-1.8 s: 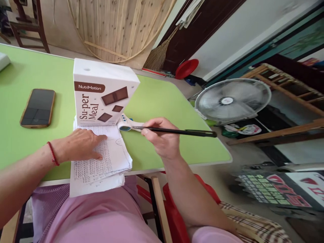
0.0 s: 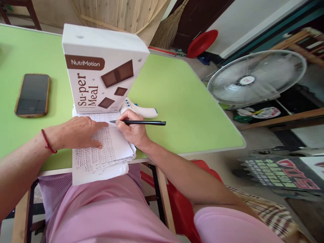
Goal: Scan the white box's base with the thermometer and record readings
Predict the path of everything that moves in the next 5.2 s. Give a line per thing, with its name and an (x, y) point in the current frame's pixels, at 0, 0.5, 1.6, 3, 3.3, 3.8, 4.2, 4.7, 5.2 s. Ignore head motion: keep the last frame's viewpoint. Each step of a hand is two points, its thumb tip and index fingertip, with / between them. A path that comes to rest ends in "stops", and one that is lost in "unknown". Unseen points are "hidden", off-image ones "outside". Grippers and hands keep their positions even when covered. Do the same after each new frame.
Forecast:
black pen: (138, 122) (139, 121) (140, 121) (142, 120) (142, 120) (141, 121) (141, 120) (153, 128) (132, 129)
left hand: (98, 143)/(105, 130) (99, 144)/(105, 129) (100, 143)/(105, 128) (100, 143)/(105, 127) (100, 143)/(105, 126) (100, 144)/(104, 127) (99, 143)/(105, 127) (99, 142)/(104, 130) (96, 106)/(86, 62)
right hand: (119, 121)/(121, 124) (119, 119)/(122, 123) (120, 120)/(122, 124) (121, 120)/(123, 123) (121, 119)/(124, 123) (120, 119)/(122, 123) (120, 119)/(122, 122) (135, 117)/(130, 118) (143, 127)/(137, 126)

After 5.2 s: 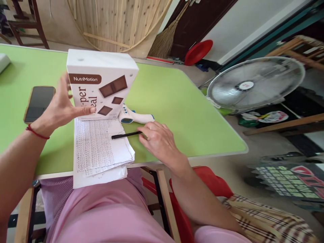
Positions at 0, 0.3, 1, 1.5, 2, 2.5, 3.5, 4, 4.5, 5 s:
white NutriMotion Super Meal box: (100, 85) (100, 85) (99, 94) (102, 98) stops
white and blue infrared thermometer: (136, 117) (136, 117) (136, 117) (133, 116) (139, 141) (115, 143) (114, 142) stops
left hand: (96, 114)/(88, 77) (93, 111)/(86, 92) (94, 117)/(94, 102) (93, 121)/(100, 101) (92, 124)/(100, 100) (93, 124)/(99, 108) (93, 125)/(101, 102) (93, 125)/(100, 98) (92, 125)/(98, 101) (92, 124)/(98, 101)
right hand: (142, 132)/(137, 132) (132, 134)/(129, 132) (130, 134)/(127, 134) (133, 122)/(127, 112) (140, 143)/(124, 131) (103, 153)/(106, 148) (103, 150)/(101, 144) (101, 150)/(100, 144) stops

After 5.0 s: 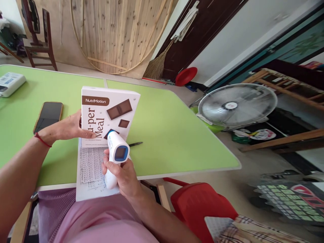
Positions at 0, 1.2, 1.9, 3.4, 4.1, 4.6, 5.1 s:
white NutriMotion Super Meal box: (107, 117) (108, 115) (101, 105) stops
white and blue infrared thermometer: (115, 155) (136, 130) stops
left hand: (98, 137)/(104, 117) (98, 136)/(104, 111) (87, 136)/(80, 132) (104, 166)/(109, 149) stops
right hand: (105, 163)/(103, 156) (135, 142)/(130, 141) (135, 144)/(132, 144) (118, 141)/(120, 144) stops

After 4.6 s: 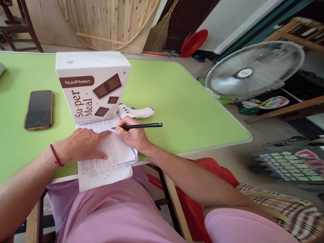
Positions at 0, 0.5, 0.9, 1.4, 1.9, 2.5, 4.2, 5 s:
white NutriMotion Super Meal box: (93, 88) (93, 88) (93, 88) (93, 88) (93, 88) (93, 88) (93, 88) (100, 99)
black pen: (137, 126) (138, 126) (138, 126) (139, 126) (140, 125) (139, 125) (123, 136) (127, 140)
left hand: (105, 154)/(108, 135) (105, 155)/(108, 135) (105, 154)/(108, 135) (105, 154)/(108, 135) (105, 154)/(109, 134) (105, 154)/(108, 135) (88, 97)/(56, 64) (95, 120)/(92, 103)
right hand: (118, 127)/(120, 130) (118, 127)/(120, 129) (118, 128)/(121, 129) (119, 126)/(121, 129) (120, 127)/(123, 129) (119, 126)/(121, 129) (124, 143)/(119, 136) (124, 143)/(118, 140)

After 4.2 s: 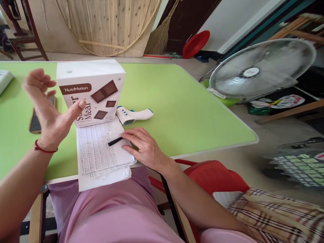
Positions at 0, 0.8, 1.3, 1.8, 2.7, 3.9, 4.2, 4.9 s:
white NutriMotion Super Meal box: (92, 93) (99, 103) (99, 107) stops
black pen: (122, 138) (125, 142) (132, 137) stops
white and blue infrared thermometer: (134, 115) (134, 115) (134, 115) (170, 115) (115, 146) (115, 146) (115, 146) (130, 139)
left hand: (86, 102)/(57, 74) (94, 123)/(91, 107) (94, 127)/(99, 112) (94, 129)/(99, 112) (95, 131)/(98, 106) (95, 130)/(98, 115) (95, 131)/(98, 117) (94, 130)/(99, 112)
right hand: (124, 144)/(118, 138) (123, 144)/(117, 142) (140, 121)/(129, 110) (142, 131)/(142, 118) (103, 156)/(104, 152) (103, 156)/(104, 152) (102, 156)/(103, 151) (120, 153)/(121, 148)

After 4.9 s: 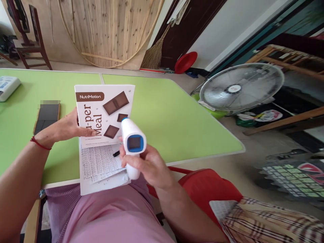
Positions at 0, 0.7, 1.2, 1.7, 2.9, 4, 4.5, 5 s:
white NutriMotion Super Meal box: (104, 115) (106, 117) (89, 100) (92, 103) stops
black pen: (117, 154) (117, 154) (117, 154) (128, 147) (138, 135) stops
white and blue infrared thermometer: (133, 144) (128, 127) (126, 122) (132, 123) stops
left hand: (99, 135)/(103, 119) (97, 138)/(104, 115) (84, 124)/(84, 105) unknown

